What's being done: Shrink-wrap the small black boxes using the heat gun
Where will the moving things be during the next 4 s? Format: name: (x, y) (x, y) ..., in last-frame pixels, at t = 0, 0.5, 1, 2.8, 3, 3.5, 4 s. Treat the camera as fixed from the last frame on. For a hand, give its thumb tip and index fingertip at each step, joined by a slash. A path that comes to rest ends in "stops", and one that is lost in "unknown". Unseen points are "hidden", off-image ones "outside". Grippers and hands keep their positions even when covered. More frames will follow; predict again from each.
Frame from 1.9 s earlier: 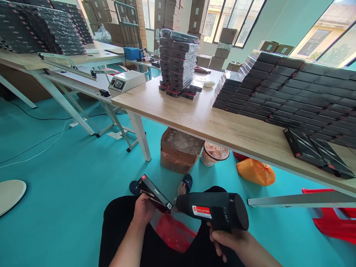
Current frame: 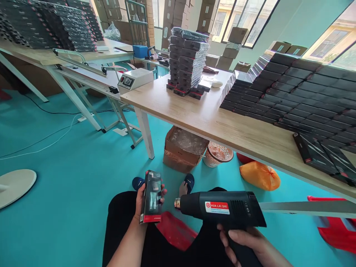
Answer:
black heat gun: (224, 208) (225, 190) (197, 203) (209, 193) (206, 189) (203, 185) (210, 184)
small black box in shrink film: (152, 197) (160, 203) (162, 202) (163, 190) (164, 191) (165, 190) (164, 187)
left hand: (148, 183)/(160, 179) (158, 187)/(170, 185) (160, 188)/(164, 185) (166, 196)/(168, 188) (165, 194)/(167, 189) (165, 194)/(168, 187) (162, 192)/(164, 186)
right hand: (227, 227)/(217, 227) (226, 202)/(217, 203) (205, 227)/(205, 228) (211, 212)/(205, 209) (205, 211)/(203, 209) (200, 206)/(199, 206) (214, 200)/(211, 201)

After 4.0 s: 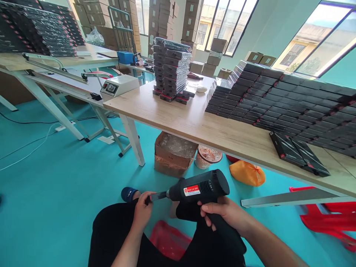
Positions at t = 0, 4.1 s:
black heat gun: (199, 188) (191, 209)
small black box in shrink film: (156, 197) (145, 200)
left hand: (153, 202)/(156, 196) (140, 194)/(143, 190)
right hand: (204, 205)/(201, 206) (194, 234)/(192, 235)

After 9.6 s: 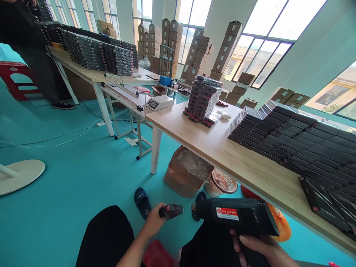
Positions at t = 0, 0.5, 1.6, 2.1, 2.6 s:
black heat gun: (235, 215) (213, 210) hidden hidden (196, 232)
small black box in shrink film: (171, 211) (171, 215) (155, 207) (157, 206) (157, 212)
left hand: (169, 215)/(169, 211) (169, 220)/(169, 217) (153, 197)/(159, 197) (154, 196)/(159, 199) (161, 202)/(158, 200)
right hand: (239, 233)/(230, 235) (214, 230)/(211, 232) unknown

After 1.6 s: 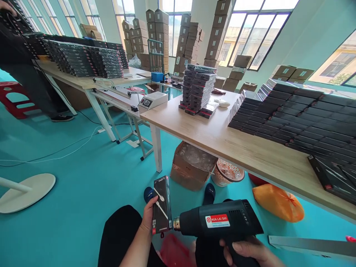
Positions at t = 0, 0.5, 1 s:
left hand: (159, 195)/(165, 194) (159, 194)/(164, 196) (168, 198)/(165, 197)

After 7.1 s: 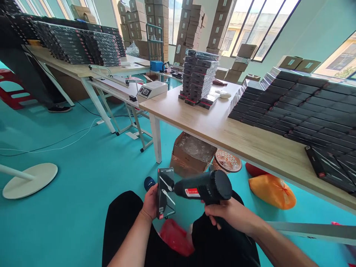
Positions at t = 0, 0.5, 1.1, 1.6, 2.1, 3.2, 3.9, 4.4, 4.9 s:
black heat gun: (203, 188) (203, 208) (197, 201) (203, 197) (203, 194) (219, 203) (209, 182) (199, 185) (227, 202)
small black box in shrink film: (166, 193) (154, 184) (153, 184) (158, 186) (156, 185) (158, 187) (168, 199) (166, 200) (163, 195)
left hand: (160, 184)/(165, 182) (147, 179)/(158, 174) (148, 180)/(153, 178) (150, 181)/(154, 180) (152, 181)/(155, 181) (156, 189)/(157, 184) (165, 195)/(165, 192) (164, 186)/(166, 190) (162, 183)/(168, 182)
right hand: (208, 216)/(207, 216) (203, 231)/(200, 239) (199, 217)/(196, 224) (199, 214)/(197, 219) (202, 214)/(199, 222) (222, 221)/(213, 220) (209, 196)/(204, 197) (204, 209)/(203, 207) (231, 214)/(220, 216)

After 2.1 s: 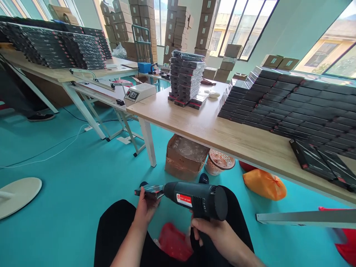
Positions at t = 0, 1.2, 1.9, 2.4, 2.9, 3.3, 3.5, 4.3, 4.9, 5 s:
black heat gun: (195, 199) (212, 206) (201, 185) (191, 190) (220, 204) (216, 193) (213, 191) (190, 195) (198, 177) (187, 185)
small black box in shrink film: (150, 192) (152, 195) (163, 206) (161, 207) (157, 203) (160, 209) (161, 209) (162, 206) stops
left hand: (145, 188)/(148, 188) (150, 196)/(151, 191) (160, 202)/(160, 199) (158, 193)/(161, 196) (156, 190)/(162, 188) (155, 192)/(165, 194) (157, 192)/(166, 196) (158, 191)/(164, 192) stops
right hand: (194, 220)/(192, 228) (215, 225)/(207, 224) (201, 201)/(197, 201) (197, 215)/(195, 212) (224, 216)/(215, 218) (216, 204)/(210, 206) (213, 201)/(207, 203) (194, 225)/(195, 227) (194, 196)/(195, 194) (190, 207)/(190, 202)

